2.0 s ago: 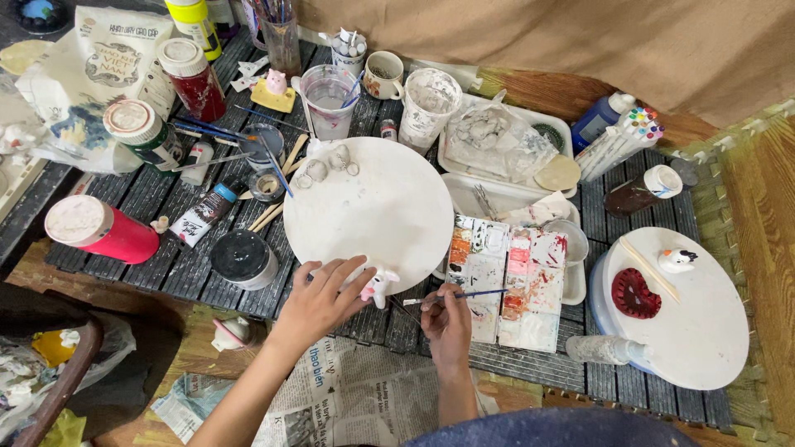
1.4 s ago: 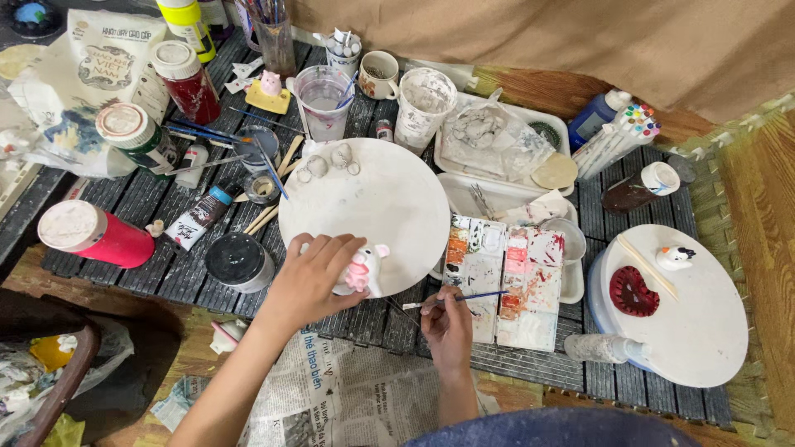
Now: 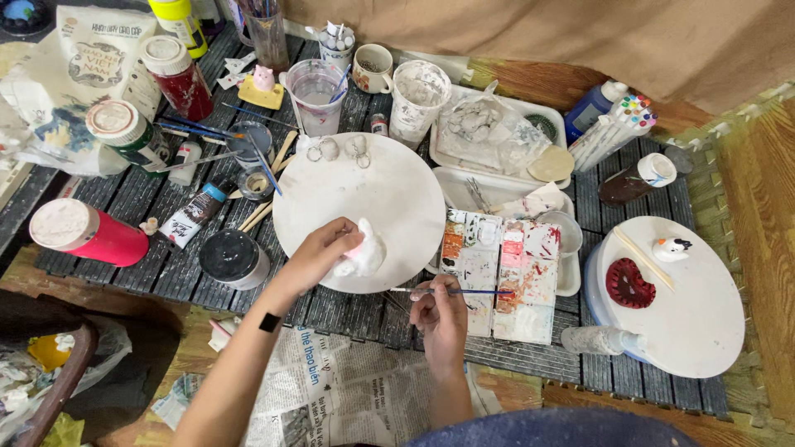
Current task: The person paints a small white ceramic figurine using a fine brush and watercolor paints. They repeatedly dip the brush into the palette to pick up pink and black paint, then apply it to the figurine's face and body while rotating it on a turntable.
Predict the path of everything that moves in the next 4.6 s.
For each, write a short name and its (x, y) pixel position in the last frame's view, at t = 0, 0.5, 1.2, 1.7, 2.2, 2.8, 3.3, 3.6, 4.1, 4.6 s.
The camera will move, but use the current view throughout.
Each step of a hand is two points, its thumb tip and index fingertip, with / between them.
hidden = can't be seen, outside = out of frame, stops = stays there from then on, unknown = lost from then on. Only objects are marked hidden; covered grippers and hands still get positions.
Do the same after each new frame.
small white and pink ceramic figurine: (361, 251) (388, 260) (395, 265) (389, 266) (387, 269) (388, 272) (388, 273) (392, 273) stops
fine paintbrush with blue handle: (455, 291) (548, 344) (593, 364) (602, 367) (528, 329) (461, 309) (471, 317) (460, 316) (479, 307) (468, 318)
left hand: (359, 237)/(362, 242) (377, 248)/(395, 230) (378, 250)/(399, 229) (374, 252)/(397, 235) (372, 259)/(395, 239) (377, 261)/(393, 242) (376, 261)/(393, 244) (383, 264)/(394, 246) (387, 267)/(393, 249) (388, 270)/(392, 252)
right hand: (442, 287)/(434, 288) (523, 327)/(514, 328) (571, 347)/(568, 346) (579, 349)/(572, 348) (502, 317)/(490, 319) (428, 300)/(421, 298) (438, 307)/(430, 301) (427, 308)/(419, 304) (438, 297)/(428, 295) (426, 301)/(419, 299)

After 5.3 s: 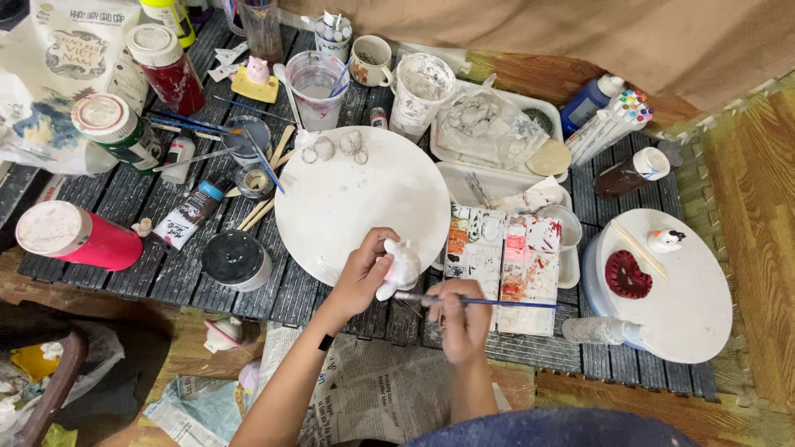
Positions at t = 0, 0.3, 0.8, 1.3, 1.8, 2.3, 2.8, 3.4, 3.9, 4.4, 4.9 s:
fine paintbrush with blue handle: (477, 300) (493, 292) (479, 249) (482, 246) (474, 218) (459, 216) (458, 203) (422, 203) (455, 196) (451, 206) (478, 213)
left hand: (392, 257)/(397, 240) (390, 259)/(395, 239) (390, 260)/(395, 241) (394, 263)/(396, 243) (400, 267)/(398, 251) (393, 263)/(396, 249) (395, 267)/(393, 254) stops
right hand: (449, 295)/(438, 293) (461, 281)/(451, 278) (457, 244)/(447, 244) (464, 241)/(454, 243) (440, 230)/(430, 234) (429, 225)/(424, 233) (422, 222)/(419, 230) (407, 228)/(407, 231) (426, 214)/(423, 222) (431, 224)/(426, 241) (452, 222)/(440, 231)

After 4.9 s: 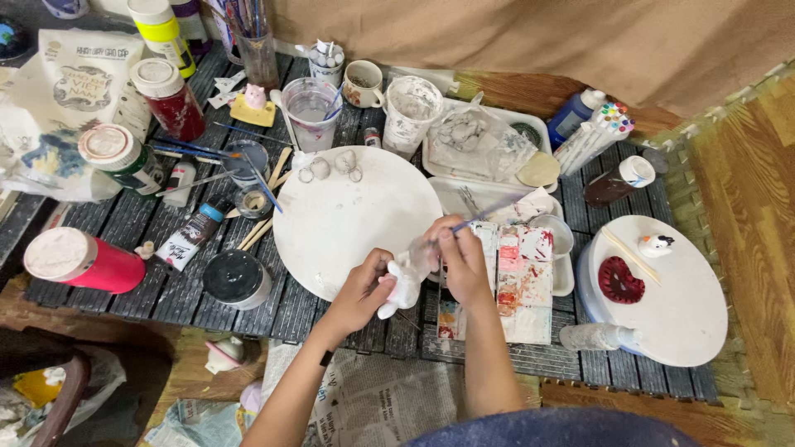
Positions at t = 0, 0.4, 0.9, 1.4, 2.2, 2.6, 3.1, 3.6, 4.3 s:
small white and pink ceramic figurine: (402, 286) (391, 285) (394, 285) (391, 286) (383, 282) stops
fine paintbrush with blue handle: (467, 222) (557, 315) (598, 364) (605, 360) (478, 313) (470, 284) (462, 300) (459, 338) (458, 330)
left hand: (394, 280)/(391, 270) (381, 273)/(388, 266) (381, 273)/(390, 266) (376, 274)/(387, 266) (364, 271)/(380, 264) (356, 262)/(379, 259) (358, 262)/(377, 260) (359, 261)/(375, 257) (366, 264)/(378, 260)
right hand: (443, 232)/(432, 241) (544, 306)/(537, 300) (575, 352)/(570, 350) (587, 347)/(579, 345) (448, 294)/(439, 296) (463, 277)/(450, 282) (460, 294)/(448, 294) (424, 310)/(422, 306) (429, 314)/(430, 310)

